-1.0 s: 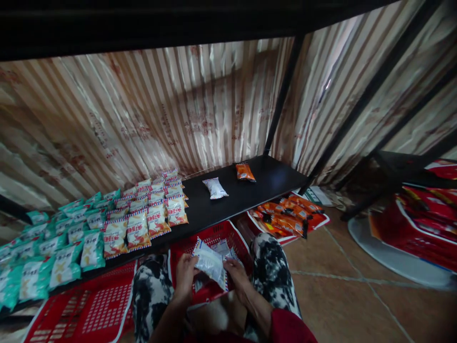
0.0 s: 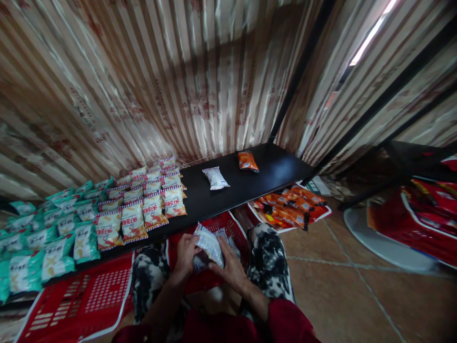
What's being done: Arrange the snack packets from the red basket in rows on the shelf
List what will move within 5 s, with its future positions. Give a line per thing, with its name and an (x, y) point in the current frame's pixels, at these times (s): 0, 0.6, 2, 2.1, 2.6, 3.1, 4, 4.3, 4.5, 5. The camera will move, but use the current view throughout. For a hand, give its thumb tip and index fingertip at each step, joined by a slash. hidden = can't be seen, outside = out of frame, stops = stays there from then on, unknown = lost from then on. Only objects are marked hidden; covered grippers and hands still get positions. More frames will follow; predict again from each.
cream and red snack packet with striped edges: (209, 244) (214, 247) (216, 234) (215, 231) (208, 212) (201, 190) (202, 174) (196, 171) (193, 167) (188, 163)
left hand: (201, 234)/(195, 240) (202, 230)/(202, 239) (218, 246)/(212, 235) (218, 243)/(212, 234) (211, 222)/(206, 215) (199, 203)/(194, 196) (204, 190)/(200, 183) (196, 183)/(194, 178) (195, 179)/(193, 174) (192, 175)/(190, 172)
right hand: (211, 264)/(216, 239) (219, 260)/(217, 242) (225, 241)/(220, 242) (224, 238)/(219, 240) (216, 219)/(213, 218) (205, 194)/(206, 194) (205, 177)/(207, 179) (199, 173)/(201, 170) (196, 170)/(197, 167) (193, 165)/(193, 166)

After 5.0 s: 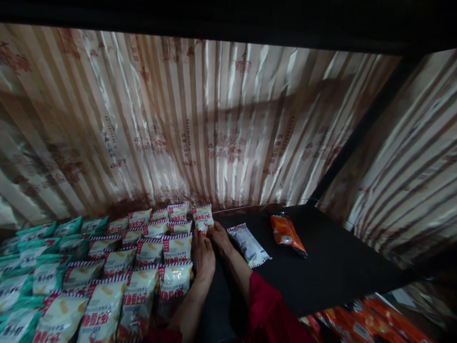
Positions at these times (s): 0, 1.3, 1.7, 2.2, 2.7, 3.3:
left hand: (205, 240)/(203, 231) (205, 238)/(201, 230) (204, 239)/(201, 231) (206, 238)/(203, 231) (210, 248)/(213, 242) (219, 297)/(220, 283)
right hand: (208, 225)/(207, 223) (210, 222)/(209, 219) (210, 224)/(211, 222) (210, 229)/(206, 226) (213, 238)/(208, 232) (220, 283)/(212, 273)

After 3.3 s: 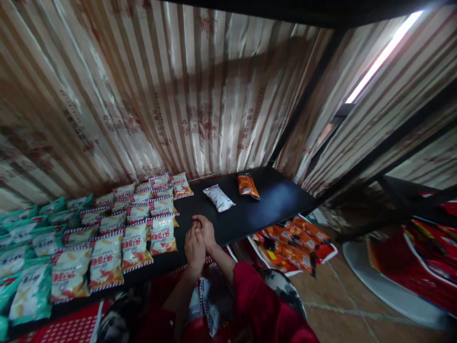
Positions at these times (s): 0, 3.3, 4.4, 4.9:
cream and red snack packet with striped edges: hidden (206, 301) (218, 304) (220, 303)
right hand: (198, 224)/(192, 219) (226, 296)/(221, 290) (230, 292)/(227, 295) (231, 291)/(227, 292)

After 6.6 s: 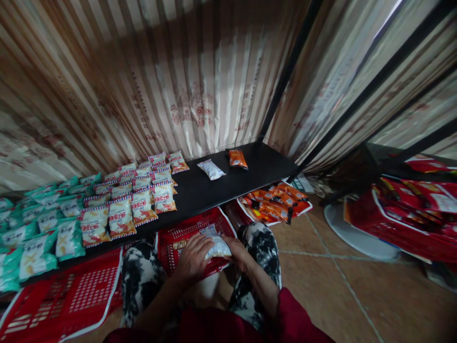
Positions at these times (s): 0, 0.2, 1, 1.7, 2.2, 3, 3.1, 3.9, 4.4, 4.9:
cream and red snack packet with striped edges: (216, 249) (216, 250) (208, 249) (207, 249) (206, 247) (209, 243) (208, 243) (205, 234) (204, 219) (206, 201)
left hand: (210, 255)/(215, 246) (209, 253)/(216, 246) (203, 249)/(208, 241) (203, 246)/(203, 235) (199, 237)/(199, 231) (198, 232)/(202, 232) (199, 233)/(202, 231) unknown
right hand: (220, 234)/(219, 242) (220, 237)/(219, 241) (207, 260)/(206, 239) (210, 252)/(205, 248) (213, 246)/(206, 244) (215, 238)/(210, 242) (214, 238)/(209, 241) (213, 229)/(206, 228) (209, 219)/(204, 220) (210, 200)/(206, 201)

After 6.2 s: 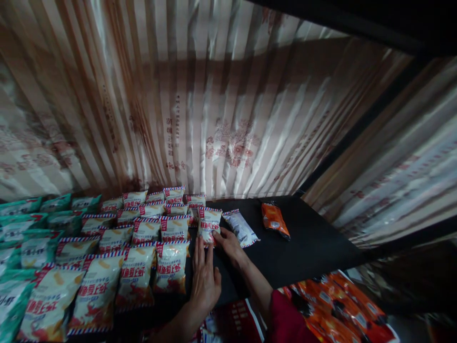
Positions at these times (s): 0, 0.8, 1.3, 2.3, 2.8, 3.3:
cream and red snack packet with striped edges: (209, 227) (203, 219) (205, 219) (202, 217) stops
left hand: (210, 268)/(211, 242) (209, 263)/(210, 241) (206, 262)/(208, 242) stops
right hand: (213, 230)/(209, 231) (207, 222)/(206, 223) (210, 220)/(207, 221) (207, 221)/(207, 214) stops

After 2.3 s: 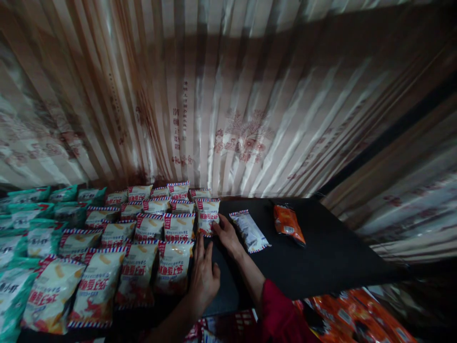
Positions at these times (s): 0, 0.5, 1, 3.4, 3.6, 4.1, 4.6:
right hand: (213, 222)/(213, 214) (212, 221)/(211, 213) (212, 223)/(215, 212) (221, 195)/(210, 197) (221, 195)/(210, 195) (217, 195)/(209, 195) (210, 212)/(216, 200)

